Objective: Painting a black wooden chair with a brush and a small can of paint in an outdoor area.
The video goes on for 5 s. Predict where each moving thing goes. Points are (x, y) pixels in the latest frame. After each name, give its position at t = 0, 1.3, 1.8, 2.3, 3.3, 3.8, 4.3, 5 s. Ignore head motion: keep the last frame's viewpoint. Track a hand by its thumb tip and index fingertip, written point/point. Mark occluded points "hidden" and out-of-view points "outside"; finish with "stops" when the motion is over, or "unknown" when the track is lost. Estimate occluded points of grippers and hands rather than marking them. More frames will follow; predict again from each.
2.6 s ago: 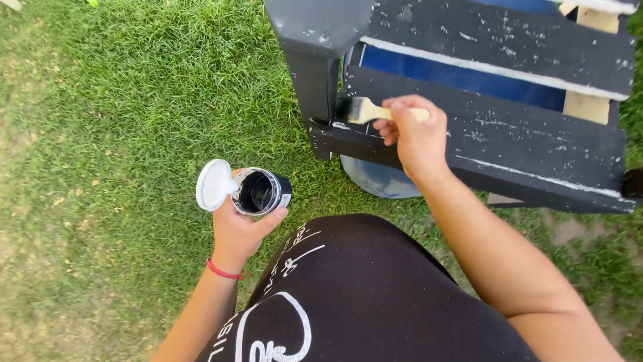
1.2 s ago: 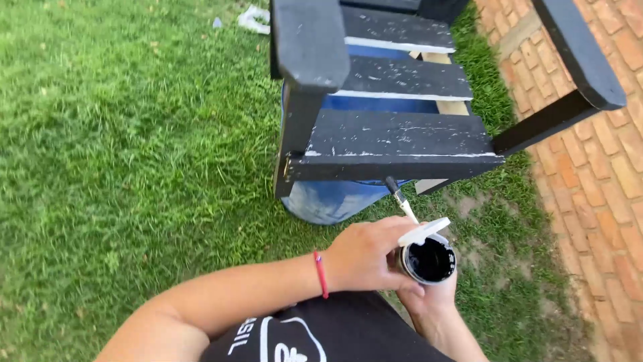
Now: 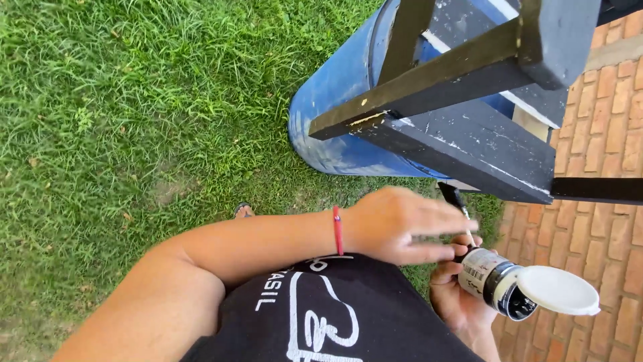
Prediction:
small can of black paint with white flip lid: (499, 284) (485, 308) (546, 357) (549, 351) (604, 326) outside outside (598, 258)
paintbrush with pale wooden handle: (465, 221) (482, 265) (537, 314) (542, 316) outside outside outside outside
left hand: (452, 255)/(478, 232) (424, 91)/(407, 104) (527, 311)/(514, 303) (529, 319)/(513, 315) (597, 318)/(627, 312) outside outside (589, 268)/(610, 244)
right hand: (490, 250)/(479, 244) (494, 293)/(491, 283) (550, 342)/(543, 331) (553, 338)/(548, 329) outside outside outside outside

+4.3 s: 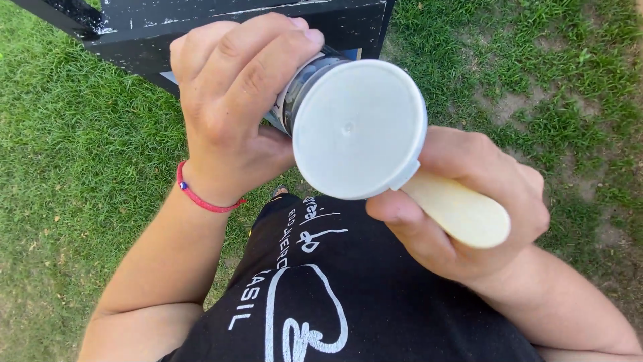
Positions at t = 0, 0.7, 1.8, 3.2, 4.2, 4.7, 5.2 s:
small can of black paint with white flip lid: (337, 113) (238, 32) (146, 4) (145, 5) (144, 16) (148, 17) (142, 13)
paintbrush with pale wooden handle: (432, 193) (377, 15) (304, 6) outside outside (406, 2) (406, 7)
left hand: (315, 78)/(313, 41) (261, 56)/outside (163, 27)/outside (139, 25)/outside (130, 30)/outside (143, 34)/outside (137, 31)/outside
right hand: (380, 199)/(407, 147) outside/(405, 14) (314, 2)/(309, 10) outside outside outside/(410, 6) (421, 2)/(413, 5)

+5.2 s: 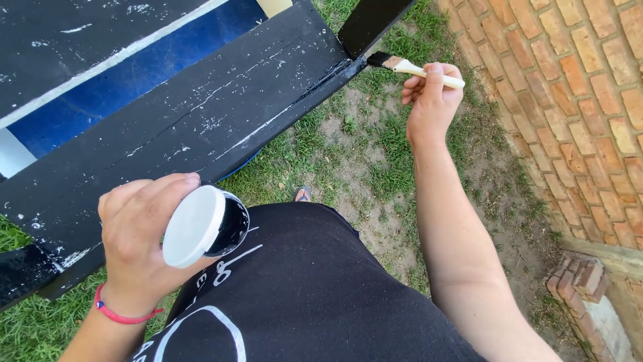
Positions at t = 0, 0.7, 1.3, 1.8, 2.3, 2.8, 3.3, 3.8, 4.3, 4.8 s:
small can of black paint with white flip lid: (213, 223) (218, 227) (211, 231) (214, 227) (206, 231) (199, 236) (178, 244) (163, 254) (150, 281) (150, 287)
paintbrush with pale wooden handle: (414, 70) (410, 65) (415, 62) (372, 81) (380, 78) (345, 100) (304, 109) (235, 153) (303, 112) (265, 123)
left hand: (225, 246)/(192, 186) (228, 252)/(199, 188) (221, 257)/(190, 194) (229, 241)/(195, 190) (223, 250)/(185, 195) (214, 248)/(178, 199) (191, 238)/(148, 207) (182, 248)/(133, 214) (162, 272)/(117, 241) (168, 281)/(116, 252)
right hand: (429, 65)/(422, 68) (418, 59)/(413, 66) (435, 46)/(425, 59) (380, 75)/(376, 81) (382, 73)/(379, 85) (354, 96)/(353, 110) (306, 95)/(316, 112) (238, 135)/(249, 156) (298, 99)/(312, 124) (267, 103)/(283, 123)

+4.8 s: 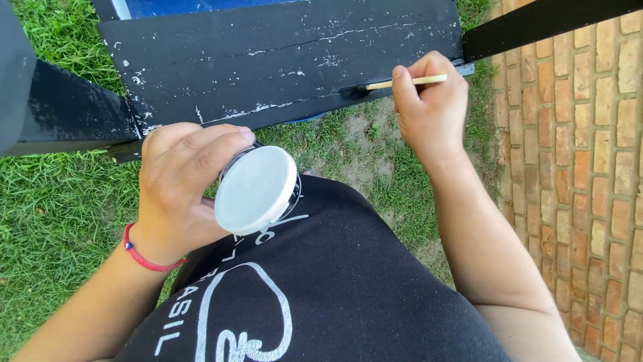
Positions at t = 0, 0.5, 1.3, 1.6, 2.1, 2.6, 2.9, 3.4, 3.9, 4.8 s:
small can of black paint with white flip lid: (257, 188) (252, 197) (283, 190) (287, 181) (370, 175) (435, 189) (472, 257) outside outside (373, 286)
paintbrush with pale wooden handle: (392, 84) (427, 90) (513, 87) (494, 101) (533, 149) (593, 189) (566, 157) (603, 180) outside outside
left hand: (271, 189)/(244, 140) (269, 200)/(238, 147) (289, 207)/(269, 142) (302, 212)/(275, 140) (385, 185)/(348, 152) (433, 180)/(430, 176) (453, 230)/(493, 271) (526, 330)/outside (518, 333)/outside (396, 273)/(348, 292)
right hand: (404, 67)/(412, 92) (432, 80)/(437, 102) (523, 89)/(514, 90) (506, 106)/(499, 96) (574, 153)/(559, 137) (602, 206)/(605, 184) (588, 163)/(573, 151) (638, 165)/(572, 196) (639, 319)/outside outside

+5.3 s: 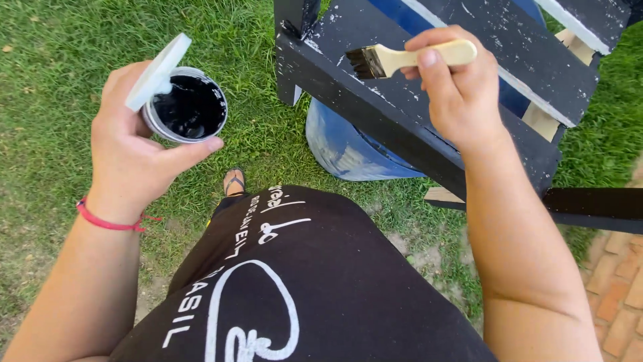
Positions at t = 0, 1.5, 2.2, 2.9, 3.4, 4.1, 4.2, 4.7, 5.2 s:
small can of black paint with white flip lid: (184, 104) (161, 111) (150, 110) (161, 109) (153, 110) (135, 121) (127, 124) (127, 127) (170, 122)
paintbrush with pale wooden handle: (405, 59) (410, 70) (387, 22) (377, 42) (372, 47) (308, 26) (325, 26) (343, 39) (410, 88)
left hand: (221, 139)/(176, 70) (192, 140)/(151, 74) (180, 136)/(144, 80) (188, 138)/(149, 76) (185, 140)/(144, 75) (167, 150)/(121, 84) (160, 152)/(112, 90) (159, 155)/(116, 94) (198, 154)/(149, 83)
right hand: (428, 52)/(411, 49) (411, 52)/(408, 64) (399, 15)/(404, 10) (376, 33)/(388, 51) (371, 47)/(377, 57) (308, 32)/(304, 28) (323, 31)/(320, 29) (350, 30)/(345, 36) (422, 108)/(422, 91)

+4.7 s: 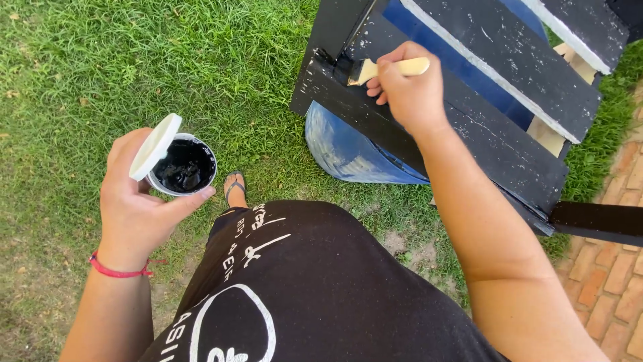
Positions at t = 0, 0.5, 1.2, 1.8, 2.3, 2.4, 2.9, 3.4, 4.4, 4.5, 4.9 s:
small can of black paint with white flip lid: (180, 164) (231, 163) (372, 235) (363, 201) (204, 135) (190, 134) (226, 139) (218, 144) (221, 118) (224, 120) (211, 127)
paintbrush with pale wooden handle: (380, 69) (466, 134) (451, 297) (539, 256) (449, 111) (433, 98) (390, 51) (386, 23) (372, 38) (375, 36) (405, 33)
left hand: (210, 189)/(169, 132) (257, 192)/(213, 127) (374, 247)/(363, 206) (376, 227)/(353, 170) (230, 173)/(195, 100) (217, 167)/(181, 96) (257, 165)/(211, 104) (254, 165)/(201, 114) (254, 144)/(202, 87) (257, 145)/(208, 89) (248, 150)/(197, 96)
right hand: (386, 61)/(382, 67) (483, 156)/(475, 136) (423, 296)/(443, 278) (572, 261)/(543, 244) (464, 112)/(460, 111) (446, 98)/(440, 92) (395, 48)/(389, 49) (385, 13)/(383, 21) (372, 30)/(373, 46) (376, 25)/(379, 44) (412, 28)/(403, 29)

